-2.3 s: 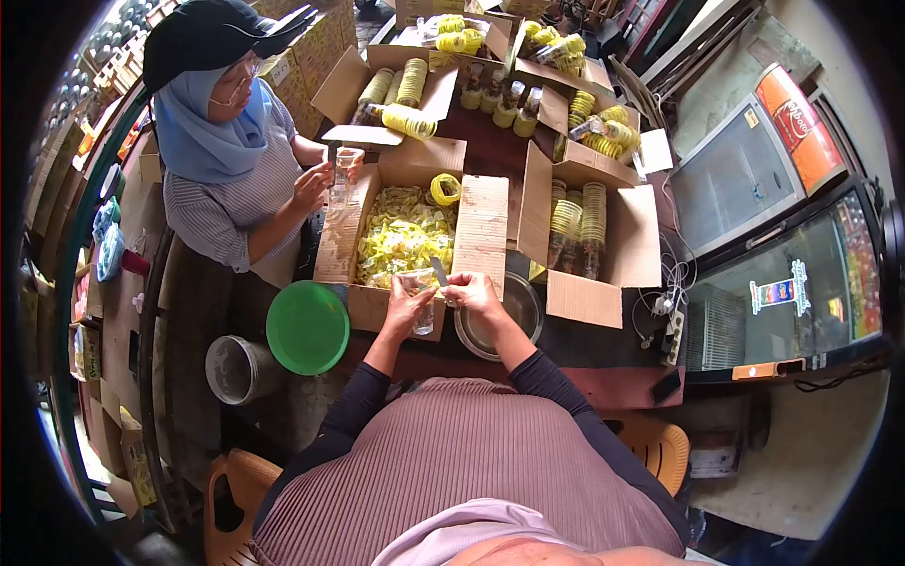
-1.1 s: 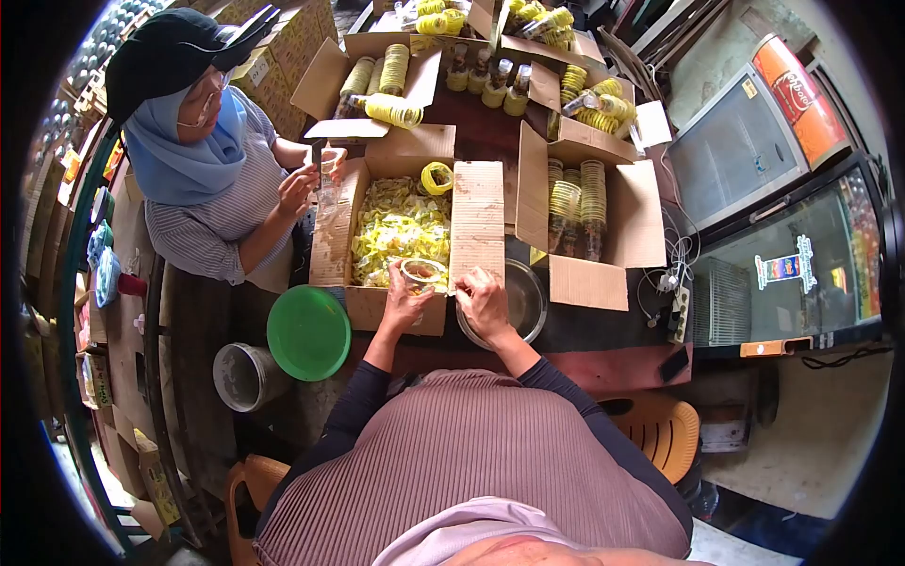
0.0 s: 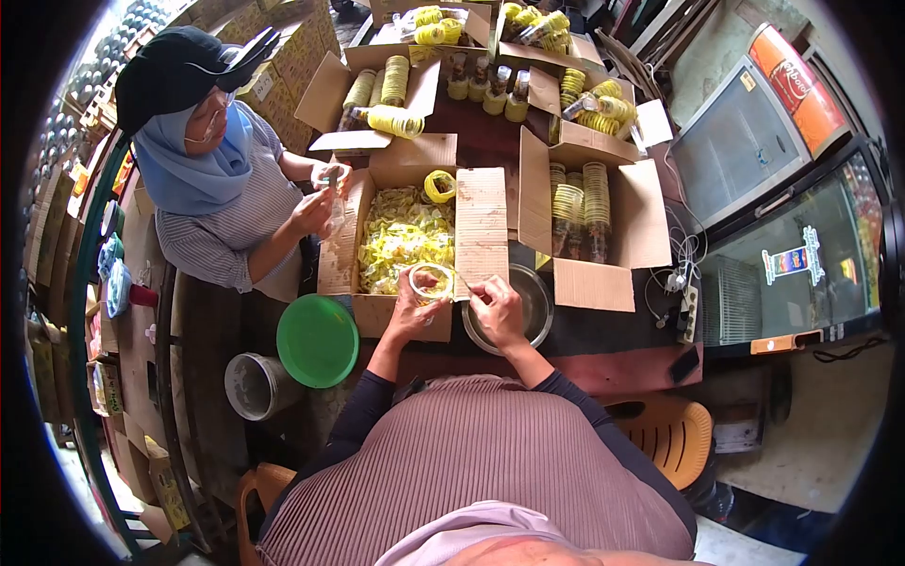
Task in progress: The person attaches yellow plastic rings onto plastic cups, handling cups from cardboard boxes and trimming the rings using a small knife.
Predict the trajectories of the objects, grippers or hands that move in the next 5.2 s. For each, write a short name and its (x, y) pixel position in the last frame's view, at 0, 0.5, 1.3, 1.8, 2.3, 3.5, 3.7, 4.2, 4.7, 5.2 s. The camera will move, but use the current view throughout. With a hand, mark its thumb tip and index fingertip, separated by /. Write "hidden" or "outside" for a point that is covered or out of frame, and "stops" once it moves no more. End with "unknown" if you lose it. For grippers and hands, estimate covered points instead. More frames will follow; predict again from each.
clear plastic cup with yellow rim: (430, 287) (434, 307) (430, 295) (431, 294) (434, 295) (476, 325) (457, 321) (435, 319) (438, 316) (441, 301)
small metal knife: (465, 283) (455, 286) (461, 286) (472, 276) (550, 319) hidden hidden (554, 355) stops
left hand: (445, 296)/(423, 265) (441, 294)/(429, 273) (442, 294)/(422, 270) (444, 298)/(429, 268) (451, 301)/(425, 261) (488, 345)/(471, 301) (466, 336)/(449, 290) (449, 343)/(441, 287) (447, 338)/(440, 301) (456, 317)/(442, 290)
right hand: (473, 291)/(475, 286) (457, 295)/(459, 290) (461, 288)/(465, 284) (474, 289)/(477, 284) (551, 327)/(554, 321) (485, 330)/(486, 336) (478, 325)/(481, 329) (476, 273)/(480, 270) (448, 296)/(448, 295) (470, 276)/(474, 278)

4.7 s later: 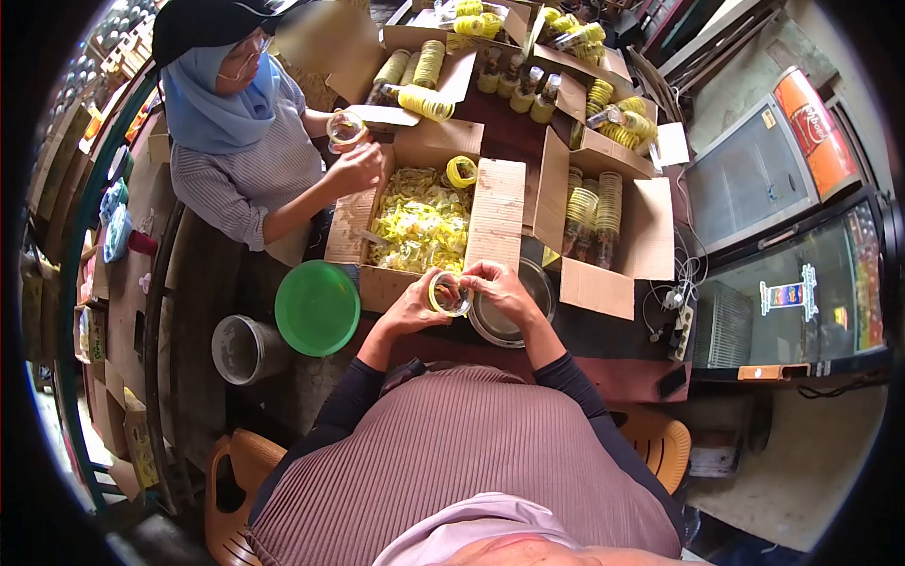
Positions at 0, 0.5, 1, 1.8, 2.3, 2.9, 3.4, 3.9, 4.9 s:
clear plastic cup with yellow rim: (450, 294) (454, 281) (439, 284) (461, 286) (462, 284) (442, 289) (459, 307) (447, 314) (454, 317)
left hand: (457, 317)/(453, 279) (466, 298)/(456, 270) (451, 298)/(438, 266) (459, 300)/(451, 265) (461, 297)/(452, 268) (463, 297)/(457, 280) (471, 325)/(467, 307) (459, 340)/(458, 308) (459, 333)/(454, 299)
right hand: (462, 275)/(461, 275) (486, 259)/(489, 262) (469, 257)/(467, 245) (472, 285)/(469, 286) (464, 285)/(465, 286) (501, 259)/(498, 260) (510, 258)/(509, 260) (499, 264)/(503, 260) (548, 312)/(552, 303)

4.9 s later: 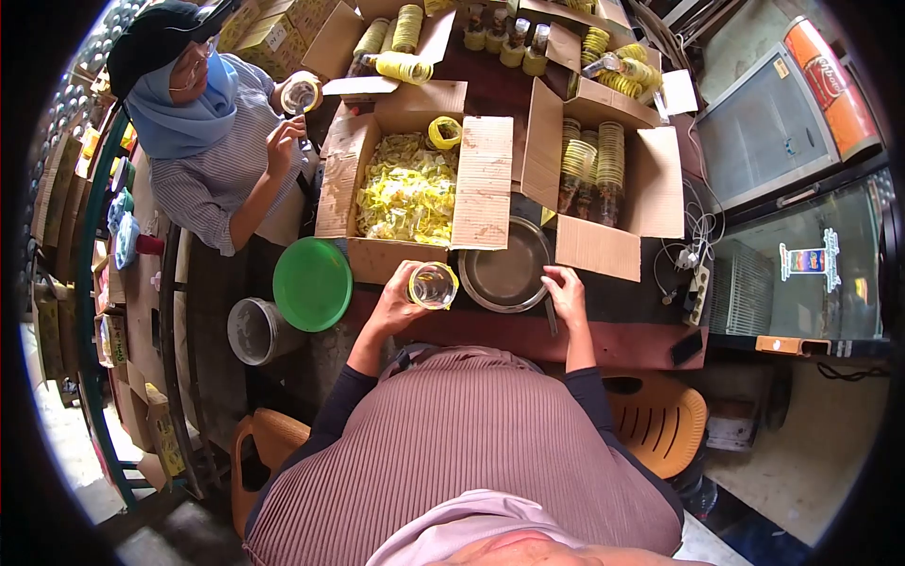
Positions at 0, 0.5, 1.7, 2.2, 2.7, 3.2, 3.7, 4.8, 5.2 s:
clear plastic cup with yellow rim: (433, 286) (441, 277) (478, 292) (506, 288) (498, 300) (495, 301) (502, 296) (492, 271) (501, 260)
left hand: (440, 302)/(432, 266) (450, 297)/(438, 258) (488, 302)/(470, 266) (523, 309)/(507, 271) (505, 300)/(491, 275) (507, 311)/(487, 278) (506, 307)/(492, 272) (498, 286)/(487, 255) (508, 278)/(505, 240)
right hand: (542, 274)/(547, 265) (548, 313)/(555, 305) (537, 309)/(542, 301) (517, 317)/(518, 290) (558, 315)/(565, 309) (552, 323)/(562, 316) (554, 320)/(559, 317) (499, 289)/(508, 248) (517, 275)/(520, 257)

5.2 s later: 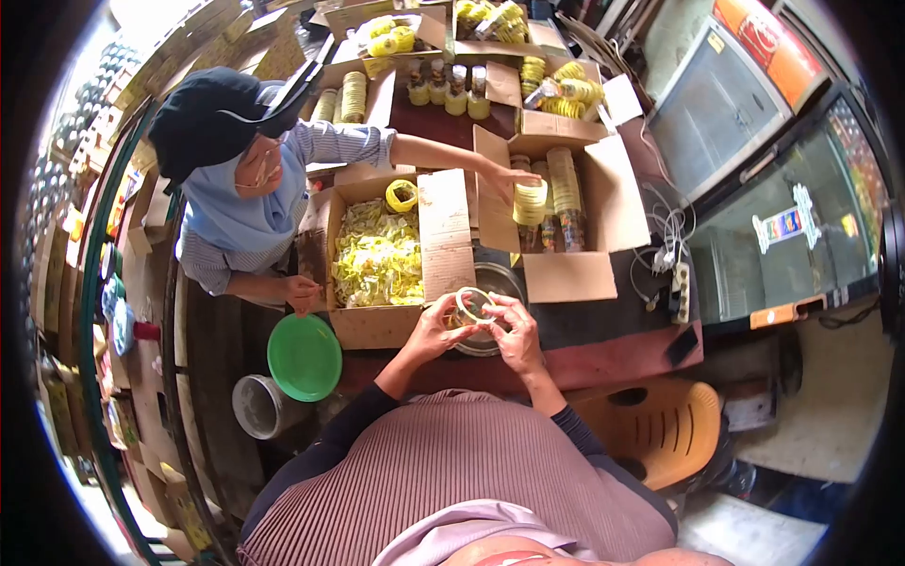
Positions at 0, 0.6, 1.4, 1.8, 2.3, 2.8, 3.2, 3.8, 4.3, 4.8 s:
clear plastic cup with yellow rim: (468, 310) (421, 243) (379, 129) (355, 125) (349, 118) hidden hidden hidden hidden hidden
long stack of yellow-rimmed plastic cups: (346, 136) (346, 136) (346, 136) (344, 135) (348, 129) (310, 131) (415, 177) (549, 304) (603, 343) (596, 341)
left hand: (477, 326)/(468, 291) (429, 259)/(418, 222) (376, 140)/(369, 116) (358, 133)/(356, 115) (355, 126)/(347, 103) (317, 125)/(284, 124) (364, 180)/(332, 158) (485, 290)/(496, 273) (568, 324)/(569, 344) (555, 347)/(552, 351)
right hand: (485, 322)/(485, 304) (473, 316)/(470, 303) (496, 288)/(495, 280) (501, 289)/(499, 282) (502, 290)/(500, 282) (502, 292)/(500, 283) (494, 266)/(535, 215) (616, 337)/(644, 299) (623, 344)/(637, 335) (611, 334)/(622, 327)

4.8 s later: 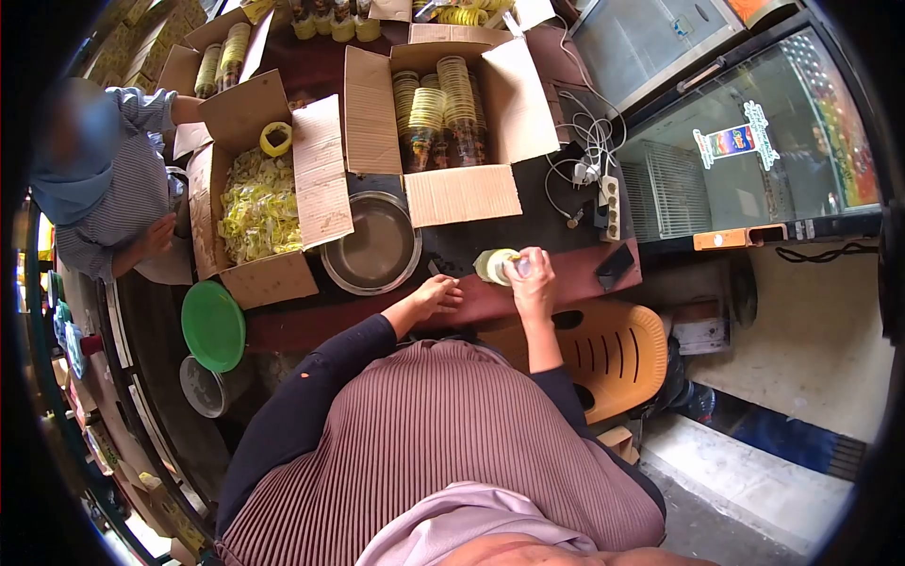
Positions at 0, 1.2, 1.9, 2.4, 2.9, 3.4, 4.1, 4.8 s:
long stack of yellow-rimmed plastic cups: (503, 266) (480, 254) (375, 291) (372, 304) (366, 318) (356, 321) (346, 326) (328, 351)
left hand: (457, 276)/(457, 280) (404, 232)/(396, 179) (324, 251)/(386, 212) (319, 261)/(383, 223) (319, 274)/(378, 226) (323, 278)/(366, 229) (333, 287)/(339, 228) (321, 311)/(309, 236)
right hand: (513, 258)/(525, 249) (584, 266)/(564, 251) (434, 321)/(430, 286) (427, 334)/(429, 309) (420, 334)/(412, 305) (410, 327)/(401, 306) (394, 325)/(374, 297) (368, 341)/(341, 308)

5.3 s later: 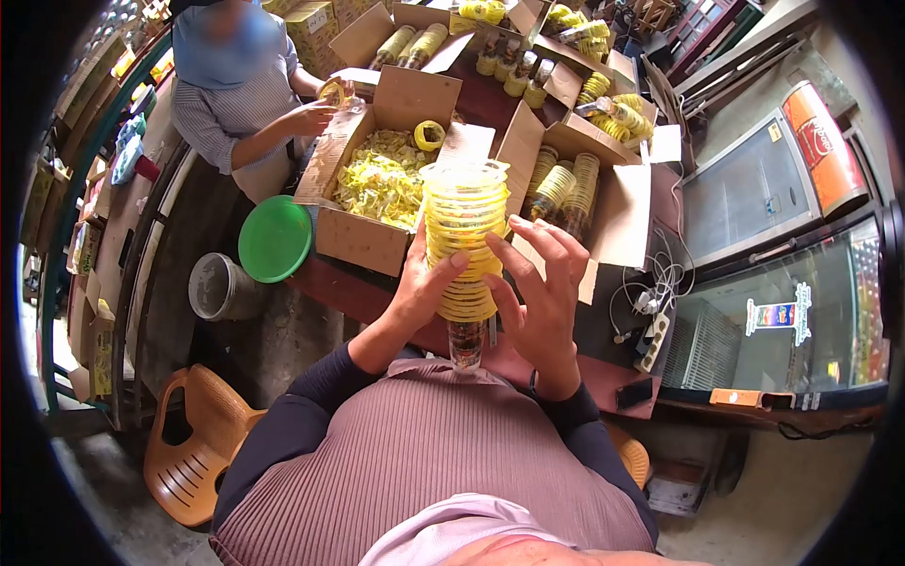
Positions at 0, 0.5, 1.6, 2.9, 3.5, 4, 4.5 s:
long stack of yellow-rimmed plastic cups: (465, 258) (436, 246) (368, 189) (474, 273) (530, 354) (526, 345) (525, 330)
left hand: (461, 250)/(452, 200) (436, 245)/(425, 203) (377, 177)/(383, 159) (440, 272)/(461, 232) (396, 242)/(406, 229) (386, 236)/(397, 223) (403, 185)/(405, 170)
right hand: (487, 272)/(497, 233) (457, 256)/(465, 215) (383, 171)/(392, 138) (440, 284)/(496, 261) (516, 359)/(539, 339) (511, 349)/(529, 328) (480, 301)/(500, 291)

